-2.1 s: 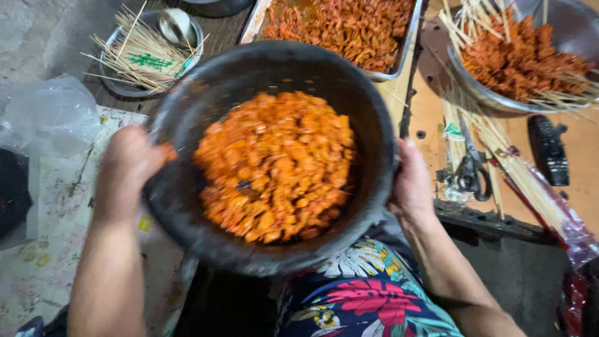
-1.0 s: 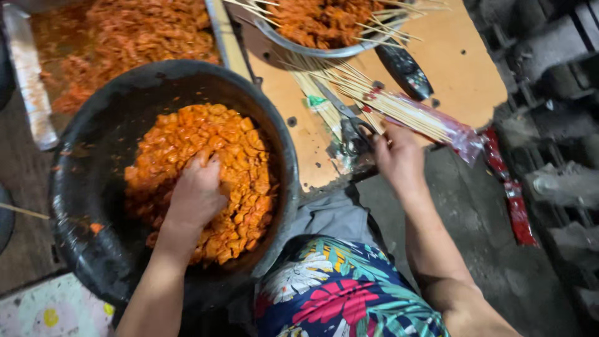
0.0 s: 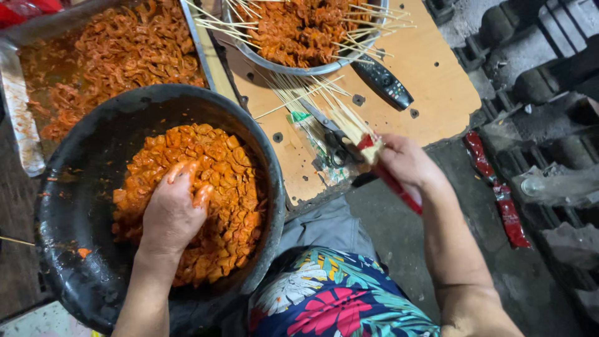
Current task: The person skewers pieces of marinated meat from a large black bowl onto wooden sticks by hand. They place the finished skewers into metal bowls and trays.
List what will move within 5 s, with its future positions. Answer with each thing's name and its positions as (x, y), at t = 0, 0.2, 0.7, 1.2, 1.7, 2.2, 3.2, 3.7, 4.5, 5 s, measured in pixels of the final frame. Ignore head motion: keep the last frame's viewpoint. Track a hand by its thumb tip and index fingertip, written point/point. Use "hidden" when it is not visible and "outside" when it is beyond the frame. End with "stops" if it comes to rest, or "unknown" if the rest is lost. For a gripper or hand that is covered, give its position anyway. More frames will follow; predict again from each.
red and clear plastic packet of skewers: (382, 164) (367, 185) (311, 221) (318, 217) (324, 235) (315, 231) (398, 175) (391, 156) stops
bunch of bare wooden skewers: hidden hidden hidden hidden hidden (245, 175) (212, 211) (248, 231) (290, 220) (294, 166)
left hand: (206, 187)/(195, 163) (220, 176)/(212, 155) (243, 153)/(251, 129) (222, 161)/(235, 147) (272, 182)/(273, 179) (220, 164)/(236, 166) (98, 134)/(125, 124) (141, 146)/(152, 131) (113, 188)/(106, 176) (169, 180)/(173, 171)
right hand: (383, 152)/(367, 142) (366, 169)/(352, 168) (314, 218)/(292, 207) (317, 206)/(300, 195) (299, 226)/(296, 213) (297, 226)/(288, 215) (375, 149)/(382, 148) (309, 222)/(298, 207) (302, 265)/(294, 268) (308, 209)/(298, 206)

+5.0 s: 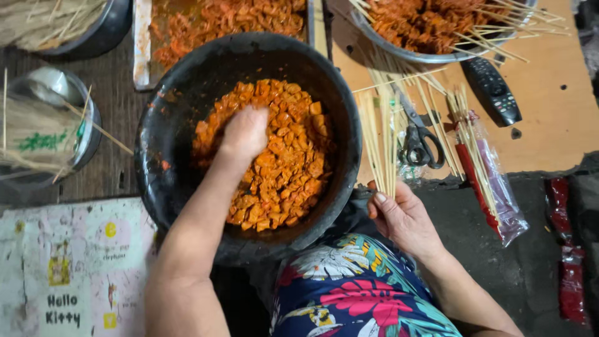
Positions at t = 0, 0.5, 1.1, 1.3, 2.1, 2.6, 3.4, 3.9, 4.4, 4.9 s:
bunch of bare wooden skewers: (382, 150) (340, 158) (339, 160) (334, 156) (353, 139) (364, 139) (319, 152) (315, 153) (308, 153) (310, 149)
wooden skewer threaded with meat: hidden hidden (303, 170) (299, 169) (316, 152) (322, 148) (281, 166) (279, 167) (275, 174) (270, 163)
left hand: (257, 125)/(263, 118) (262, 117)/(267, 102) (255, 113)/(258, 96) (257, 119)/(259, 105) (233, 123)/(238, 103) (260, 110)/(262, 110) (210, 113)/(212, 97) (209, 119)/(211, 106) (223, 127)/(226, 114) (262, 157)/(268, 146)
right hand: (380, 196)/(370, 190) (357, 206)/(349, 207) (338, 210)/(337, 210) (329, 209)/(328, 206) (350, 195)/(349, 197) (356, 190)/(355, 195) (326, 204)/(323, 203) (320, 203)/(317, 199) (313, 205)/(311, 203) (312, 201)/(311, 202)

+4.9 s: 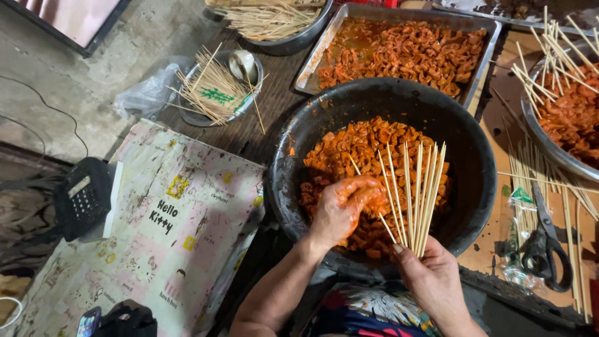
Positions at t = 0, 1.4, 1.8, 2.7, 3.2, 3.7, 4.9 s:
bunch of bare wooden skewers: (414, 198) (428, 197) (408, 209) (415, 202) (407, 204) (408, 201) (474, 197)
wooden skewer threaded with meat: (373, 198) (386, 193) (374, 208) (375, 208) (371, 211) (369, 207) (415, 187)
left hand: (369, 190)/(377, 183) (331, 151)/(336, 144) (333, 152)/(337, 145) (329, 154)/(333, 144) (330, 154)/(332, 147) (342, 167)/(347, 155) (339, 170)/(341, 168)
right hand: (399, 248)/(397, 249) (418, 252)/(416, 246) (405, 260)/(402, 253) (406, 256)/(404, 251) (402, 258)/(400, 255) (401, 253)/(400, 251) (450, 249)/(446, 249)

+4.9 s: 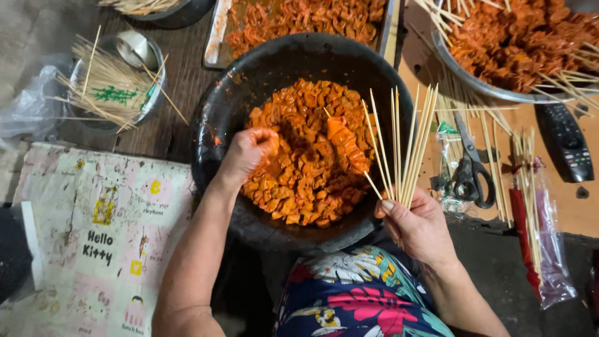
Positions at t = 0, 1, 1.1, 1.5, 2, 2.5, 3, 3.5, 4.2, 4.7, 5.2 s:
bunch of bare wooden skewers: (404, 148) (421, 155) (419, 156) (421, 157) (420, 160) (446, 154) (408, 160) (377, 168) (366, 165) (335, 168) (533, 111)
wooden skewer threaded with meat: (350, 148) (369, 152) (368, 156) (369, 157) (368, 161) (389, 148) (359, 162) (329, 172) (320, 172) (302, 181) (467, 96)
left hand: (276, 142)/(279, 140) (290, 159)/(295, 152) (285, 158)/(291, 154) (302, 161)/(303, 159) (298, 153)/(303, 151) (318, 163)/(320, 165) (304, 140)/(311, 137) (286, 121)/(288, 114) (295, 133)/(282, 115) (277, 141)/(282, 137) (269, 163)/(257, 139)
right hand: (389, 202)/(385, 203) (402, 205)/(397, 210) (401, 206)/(396, 210) (400, 208)/(396, 208) (402, 209)/(398, 212) (416, 202)/(411, 203) (398, 211)/(394, 218) (374, 218)/(370, 224) (357, 213)/(353, 216) (342, 220)/(337, 221) (512, 177)/(510, 172)

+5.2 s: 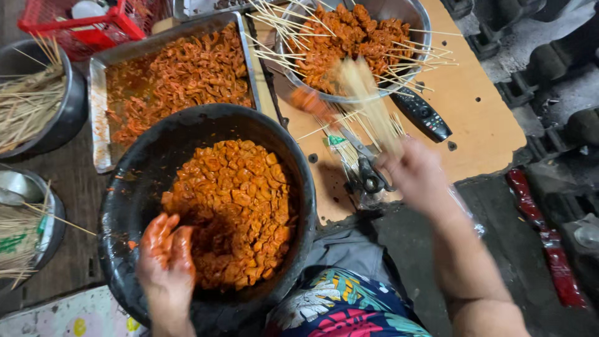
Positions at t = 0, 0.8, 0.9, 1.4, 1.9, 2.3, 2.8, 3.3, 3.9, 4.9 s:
bunch of bare wooden skewers: (370, 108) (384, 28) (399, 21) (357, 14) outside (360, 91) (386, 65) (429, 35) (357, 30) (338, 23)
wooden skewer threaded with meat: (323, 112) (350, 51) (353, 51) hidden hidden hidden hidden hidden hidden hidden
metal bowl of finished meat skewers: (354, 42) (354, 42) (354, 42) (354, 42) (354, 42) (354, 42) (354, 35) (346, 38) (353, 48) (345, 57)
left hand: (184, 234)/(162, 217) (189, 248)/(178, 237) (190, 248)/(180, 237) (196, 252)/(187, 239) (200, 257)/(190, 249) (208, 253)/(198, 243) (209, 252)/(199, 242) (210, 253)/(201, 244) (210, 256)/(198, 248) (216, 255)/(206, 243)
right hand: (381, 160)/(379, 157) (409, 64)/(410, 62) (411, 58)/(409, 56) (337, 47)/(338, 41) (314, 21)/(315, 24) (349, 121)/(350, 134) (363, 87)/(350, 98) (411, 61)/(408, 69) (387, 65)/(393, 67) (349, 59)/(350, 70)

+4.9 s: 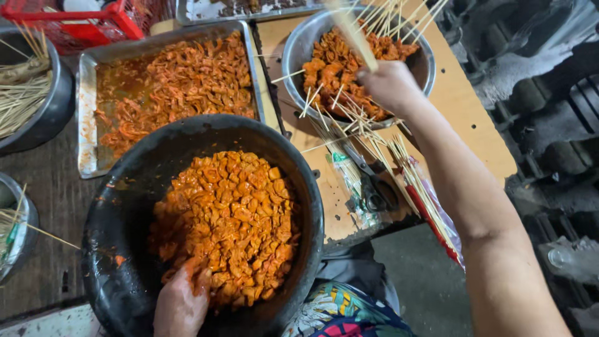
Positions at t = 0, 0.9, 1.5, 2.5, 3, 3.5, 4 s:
bunch of bare wooden skewers: (354, 37) (345, 211) (301, 204) (260, 216) (258, 222) (283, 202) (290, 200)
wooden skewer threaded with meat: hidden hidden (282, 204) (225, 249) (225, 252) (254, 225) (255, 222)
left hand: (207, 272)/(196, 257) (175, 209)/(176, 205) (176, 220)/(177, 211) (154, 232)/(154, 220) (209, 245)/(212, 229) (169, 210)/(171, 206) (166, 194)/(172, 188)
right hand: (362, 75)/(361, 86) (327, 265)/(320, 274) (320, 247)/(312, 248) (286, 263)/(280, 263) (284, 266)/(277, 266) (302, 252)/(298, 252) (305, 252)/(299, 250)

